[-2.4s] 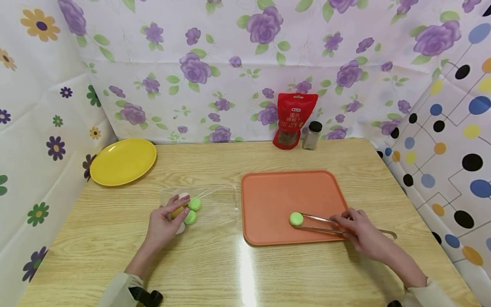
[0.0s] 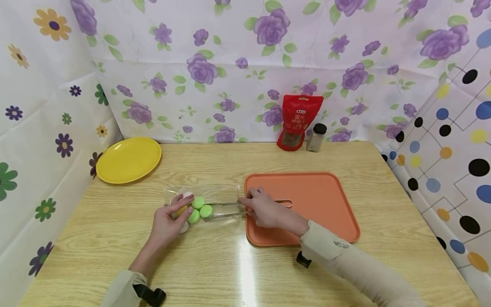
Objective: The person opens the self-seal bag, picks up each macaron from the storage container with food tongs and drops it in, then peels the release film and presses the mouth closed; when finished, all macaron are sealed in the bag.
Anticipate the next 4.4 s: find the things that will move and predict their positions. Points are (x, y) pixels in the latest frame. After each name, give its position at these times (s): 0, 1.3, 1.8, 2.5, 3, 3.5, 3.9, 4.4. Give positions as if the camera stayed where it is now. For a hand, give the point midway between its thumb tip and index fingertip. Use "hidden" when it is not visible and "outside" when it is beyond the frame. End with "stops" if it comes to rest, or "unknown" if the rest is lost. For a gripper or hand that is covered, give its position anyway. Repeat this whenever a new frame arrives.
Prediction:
metal food tongs: (247, 208) (368, 213) (382, 227) (384, 238) stops
left hand: (192, 203) (192, 203) (191, 204) (190, 204) (189, 205) (193, 206) (184, 193) (216, 183)
right hand: (241, 206) (363, 215) (375, 221) (289, 226) (222, 217) (218, 213) stops

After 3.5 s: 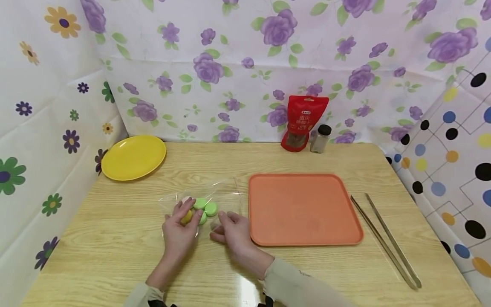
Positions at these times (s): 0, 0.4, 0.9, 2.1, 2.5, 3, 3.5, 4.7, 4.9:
clear self-seal bag with macarons: (205, 206) (209, 208) (211, 210) (224, 179) (236, 193) (255, 222) (272, 239) (268, 256) (269, 256)
left hand: (196, 204) (188, 192) (220, 182) (189, 162) (194, 167) (217, 205) (231, 220) (252, 223) (253, 223)
right hand: (221, 212) (222, 213) (222, 213) (253, 164) (269, 164) (288, 203) (305, 224) (246, 222) (247, 223)

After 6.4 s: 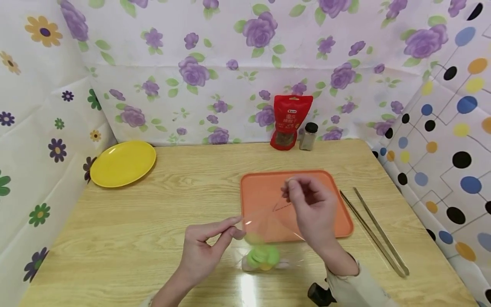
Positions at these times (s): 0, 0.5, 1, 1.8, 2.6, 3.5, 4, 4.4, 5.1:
clear self-seal bag with macarons: (267, 241) (273, 238) (272, 239) (274, 236) (273, 234) (275, 235) (275, 237) (268, 233) (269, 233)
thin clear release film strip: (275, 207) (307, 198) (381, 196) (375, 226) hidden hidden hidden hidden hidden
left hand: (237, 222) (232, 217) (232, 213) (233, 212) (233, 215) (235, 214) (235, 214) (226, 206) (226, 203)
right hand: (284, 182) (346, 163) (413, 158) (383, 195) (390, 188) (373, 188) (304, 200) (299, 202) (298, 200)

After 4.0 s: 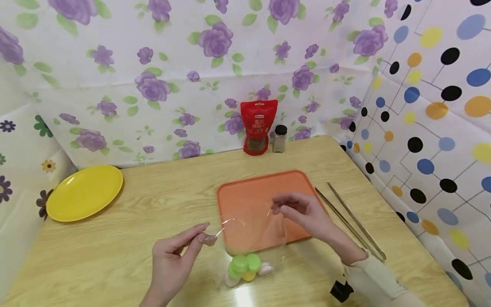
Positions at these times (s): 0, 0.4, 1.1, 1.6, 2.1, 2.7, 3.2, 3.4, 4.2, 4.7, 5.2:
left hand: (205, 228) (196, 221) (197, 219) (196, 217) (196, 223) (195, 227) (195, 231) (194, 232) (190, 234) (198, 236) (201, 228)
right hand: (276, 203) (271, 207) (269, 204) (269, 203) (269, 205) (273, 209) (276, 212) (276, 213) (275, 216) (275, 216) (269, 211)

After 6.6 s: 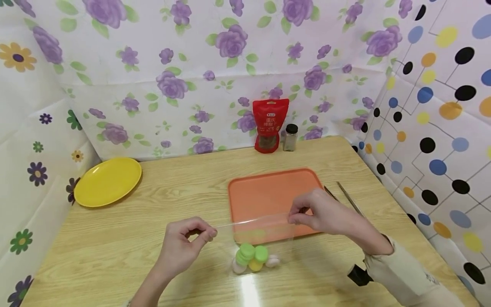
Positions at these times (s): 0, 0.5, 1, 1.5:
clear self-seal bag with macarons: (255, 243) (247, 241) (209, 224) hidden
left hand: (213, 233) (202, 235) (164, 206) unknown
right hand: (285, 219) (280, 221) (241, 195) unknown

